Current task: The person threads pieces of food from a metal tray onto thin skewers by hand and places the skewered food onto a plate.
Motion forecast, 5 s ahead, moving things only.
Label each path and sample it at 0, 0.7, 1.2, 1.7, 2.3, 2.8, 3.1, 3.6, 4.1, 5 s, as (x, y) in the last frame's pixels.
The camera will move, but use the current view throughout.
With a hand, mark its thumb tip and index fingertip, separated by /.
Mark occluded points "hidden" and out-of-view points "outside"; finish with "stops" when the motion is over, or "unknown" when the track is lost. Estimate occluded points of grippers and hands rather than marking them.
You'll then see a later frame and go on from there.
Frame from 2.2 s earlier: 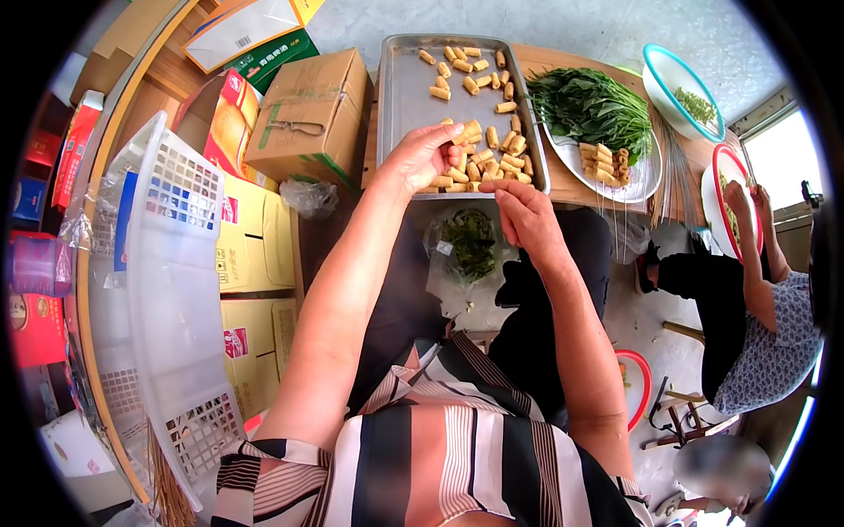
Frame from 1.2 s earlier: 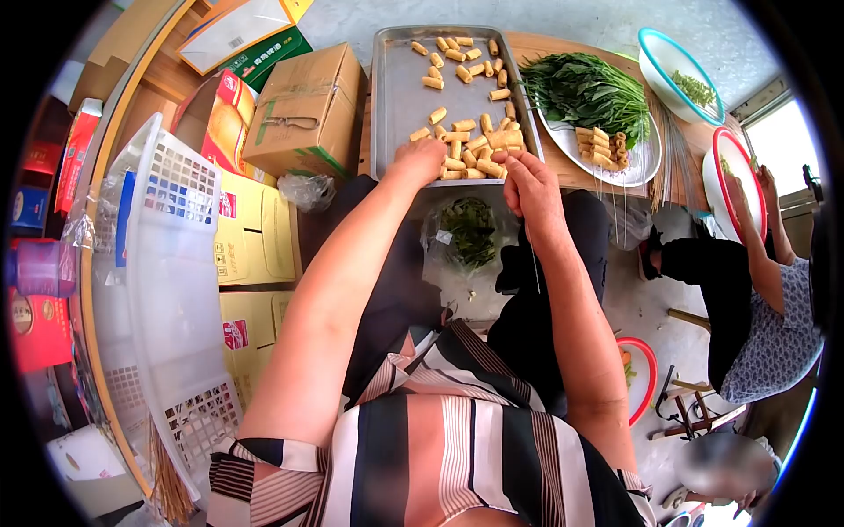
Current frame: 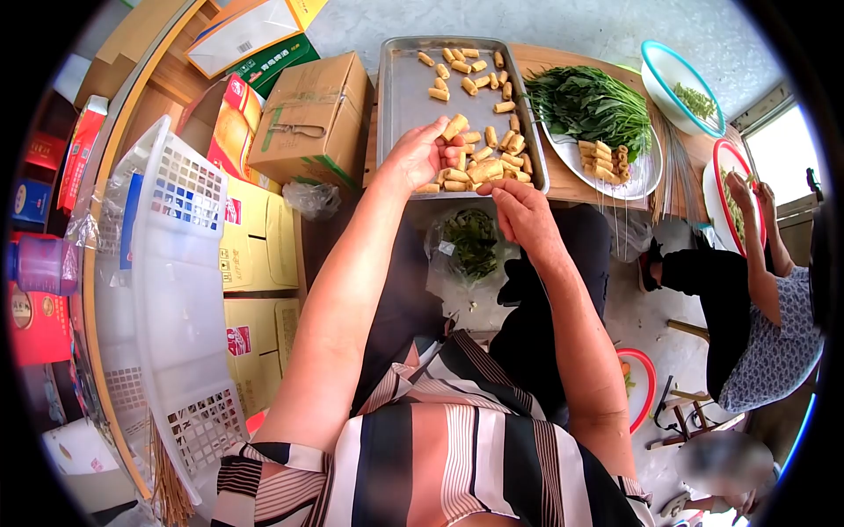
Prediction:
thin metal skewer: (509, 211) (508, 213) (507, 215) (507, 214) (511, 214) (522, 215) (527, 217) (533, 221) (511, 210) (509, 211)
tan tofu roll: (485, 170) (486, 173) (484, 175) (486, 174) (486, 167) (503, 154) (512, 154) (515, 159) (487, 168) (487, 170)
tan tofu roll: (455, 126) (455, 128) (455, 131) (460, 135) (478, 143) (500, 141) (508, 141) (512, 145) (482, 154) (479, 157)
left hand: (444, 117)/(464, 128) (446, 117)/(464, 134) (447, 119)/(455, 139) (452, 121)/(461, 141) (474, 131)/(480, 152) (467, 125)/(475, 142) (454, 167)/(454, 163) (466, 162)/(465, 159) (451, 122)/(458, 127) (445, 118)/(455, 125)
right hand: (497, 192)/(482, 197) (497, 195)/(483, 199) (497, 197)/(483, 200) (497, 195)/(482, 201) (496, 184)/(481, 190) (507, 173)/(492, 173) (518, 175)/(501, 175) (521, 179)/(505, 178) (498, 188)/(485, 192) (497, 191)/(483, 195)

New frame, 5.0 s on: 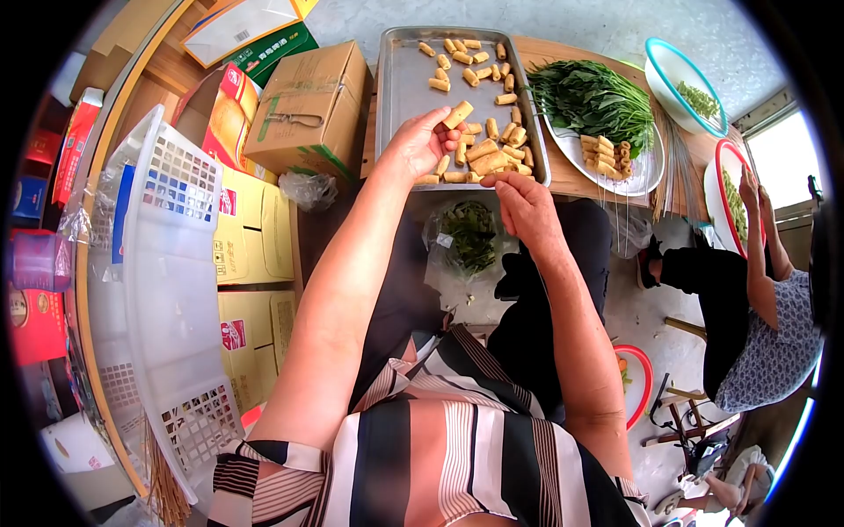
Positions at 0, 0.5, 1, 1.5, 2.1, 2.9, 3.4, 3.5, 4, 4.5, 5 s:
thin metal skewer: (512, 204) (511, 204) hidden hidden (509, 203) (516, 203) (527, 209) (527, 212) (514, 204) stops
tan tofu roll: (489, 162) (489, 162) hidden hidden (487, 161) (496, 151) (512, 150) (511, 153) (493, 162) stops
tan tofu roll: (481, 149) (481, 149) hidden hidden (481, 148) (491, 138) (508, 137) (507, 140) (485, 149) stops
tan tofu roll: (458, 115) (459, 116) (460, 115) (462, 116) (468, 120) (487, 128) (505, 126) (504, 128) (482, 138) stops
tan tofu roll: hidden hidden hidden hidden hidden hidden hidden (452, 135) (464, 119) stops
left hand: (447, 108)/(456, 116) (448, 109)/(455, 119) (450, 107)/(458, 117) (450, 106)/(457, 119) (460, 111)/(463, 124) (469, 116)/(477, 130) (454, 162)/(453, 159) (463, 150)/(461, 146) (456, 116)/(464, 116) stops

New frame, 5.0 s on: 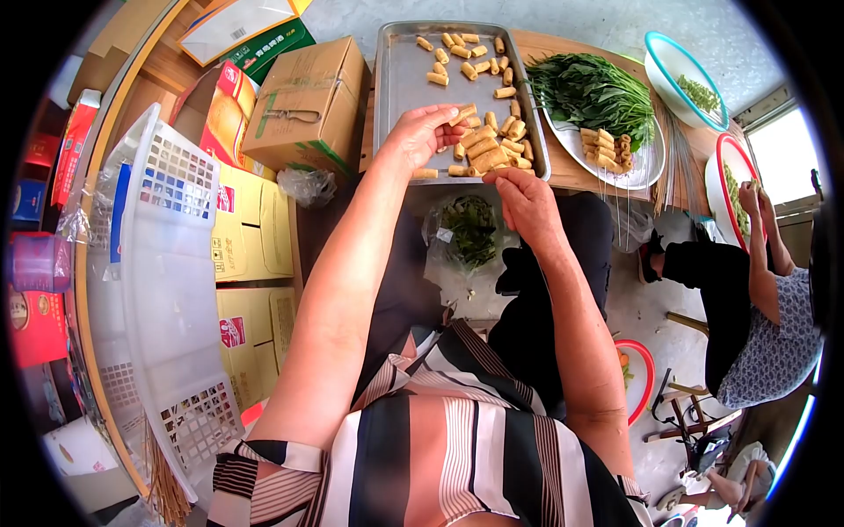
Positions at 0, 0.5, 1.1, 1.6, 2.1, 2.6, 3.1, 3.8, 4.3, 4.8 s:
thin metal skewer: (512, 200) (510, 201) (511, 198) (509, 197) (506, 186) (624, 186) stops
tan tofu roll: (489, 159) (488, 160) (491, 155) (489, 155) (478, 132) (619, 148) stops
tan tofu roll: (481, 146) (480, 149) (484, 143) (483, 142) (471, 121) (617, 137) (621, 141) stops
tan tofu roll: (477, 136) (476, 137) (479, 132) (480, 132) (466, 111) (615, 129) (619, 134) stops
tan tofu roll: (463, 115) (463, 116) (475, 122) (477, 121) (461, 103) (612, 120) (618, 129) stops
left hand: (454, 110)/(462, 111) (455, 112)/(462, 112) (465, 119)/(472, 119) (466, 117)/(473, 117) (441, 97)/(452, 101) (450, 100)/(462, 105) (469, 104)/(477, 110) (461, 97)/(466, 109) (468, 90)/(467, 114) (477, 94)/(479, 114)
right hand: (499, 181)/(488, 185) (499, 183)/(487, 185) (499, 178)/(487, 181) (495, 171)/(483, 179) (501, 173)/(498, 172) (626, 182)/(622, 178) (624, 176)/(624, 176) (665, 233)/(663, 233) (664, 212)/(662, 215) (662, 205)/(659, 210)

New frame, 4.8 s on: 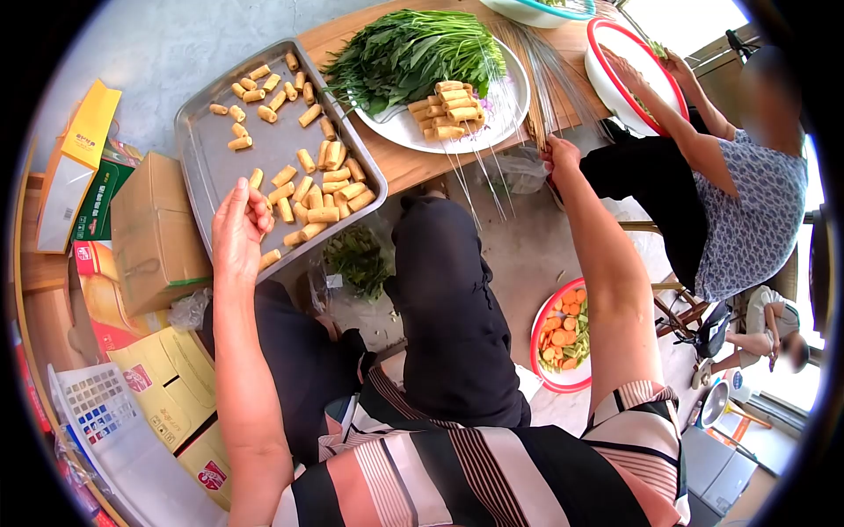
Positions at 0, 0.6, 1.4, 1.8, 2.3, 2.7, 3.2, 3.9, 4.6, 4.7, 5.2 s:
thin metal skewer: hidden (540, 110) (417, 273) (284, 340) (340, 305) (340, 306) (339, 292) (335, 291) (331, 285) stops
tan tofu roll: (269, 258) (269, 258) (269, 258) (269, 258) (269, 258) (269, 256) (241, 209) (240, 208) (247, 213) (246, 213) (264, 221)
left hand: (241, 180)/(255, 198) (240, 186)/(257, 202) (203, 195)/(233, 183) (193, 212)/(206, 205) (262, 239)/(262, 233) (262, 254)/(261, 251) (229, 211)/(245, 206) (226, 208)/(243, 204) (234, 211)/(250, 212) (233, 212)/(249, 211) (249, 216)/(267, 220)
right hand: (546, 134)/(545, 141) (546, 139)/(545, 145) (441, 292)/(446, 301) (318, 351)/(328, 350) (283, 250)/(290, 258) (283, 249)/(288, 258) (280, 254)/(277, 255) (283, 257)/(277, 259) (283, 256)/(278, 257) (281, 256)/(278, 257) (271, 236)/(275, 243)

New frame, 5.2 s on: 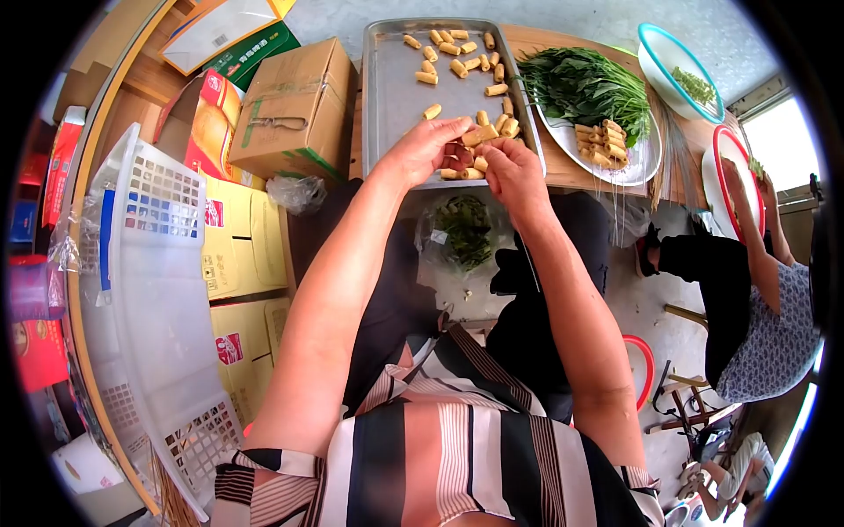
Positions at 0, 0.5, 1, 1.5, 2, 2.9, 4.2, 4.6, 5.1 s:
thin metal skewer: (510, 208) (528, 211) (523, 214) (510, 202) (510, 203) (511, 205) (521, 205) (509, 199) (508, 199)
tan tofu roll: (479, 134) (503, 135) (493, 144) (480, 151) (481, 148) (484, 143) (493, 145) (482, 149) (480, 150)
tan tofu roll: hidden hidden (454, 132) (451, 114) (453, 114) (478, 131) (486, 133) (473, 137) (472, 138)
left hand: (468, 124)/(476, 137) (453, 174)/(453, 169) (454, 123)/(458, 128) (440, 107)/(453, 112) (442, 106)/(451, 114) (471, 122)/(482, 128) (457, 115)/(458, 120) (442, 105)/(448, 112) (442, 105)/(444, 111)
right hand: (484, 147)/(480, 155) (508, 147)/(497, 152) (503, 154)/(493, 162) (487, 166)/(483, 172) unknown

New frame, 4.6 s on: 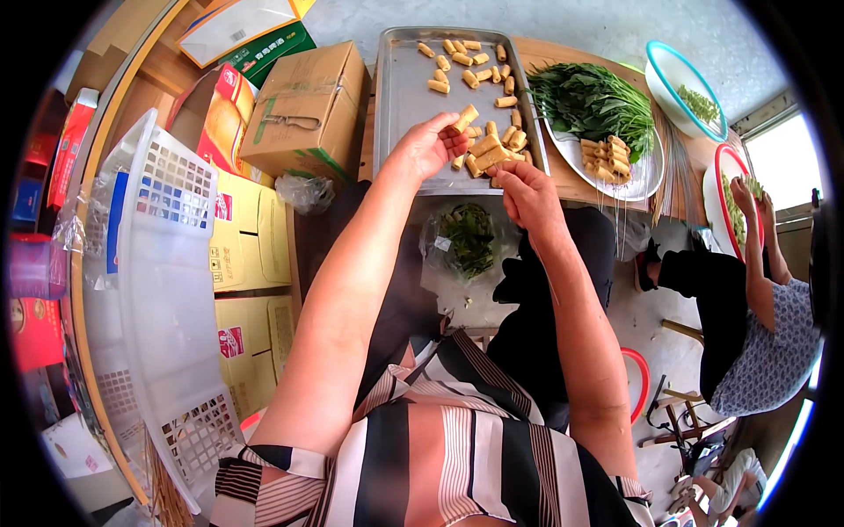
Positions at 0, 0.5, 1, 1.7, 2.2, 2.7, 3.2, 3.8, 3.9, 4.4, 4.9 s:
thin metal skewer: (516, 208) (515, 208) (514, 208) (514, 207) (514, 208) (529, 201) (537, 208) (517, 203) stops
tan tofu roll: (492, 158) (490, 160) (490, 160) (487, 149) (485, 145) (516, 143) (520, 149) (494, 163) stops
tan tofu roll: (484, 146) (483, 148) (483, 148) (481, 136) (479, 132) (512, 130) (516, 135) (488, 150) (487, 150) stops
tan tofu roll: (466, 117) (465, 119) (466, 119) (475, 125) (473, 122) (509, 117) (513, 123) (480, 138) (479, 139) stops
tan tofu roll: hidden hidden hidden hidden hidden hidden (459, 132) (456, 112) stops
left hand: (455, 114)/(460, 121) (455, 114)/(456, 120) (455, 115)/(458, 120) (466, 122)/(475, 124) (464, 118)/(471, 121) (471, 143)/(471, 144) (470, 140)/(466, 140) (448, 109)/(457, 112) (446, 108)/(457, 112) (443, 108)/(454, 116) (448, 110)/(453, 122)
right hand: (502, 173)/(491, 178) (500, 174)/(490, 179) (499, 175)/(489, 179) (493, 169)/(490, 177) (494, 170)/(490, 176) (518, 157)/(509, 162) (525, 164)/(515, 169) (502, 179)/(497, 185) stops

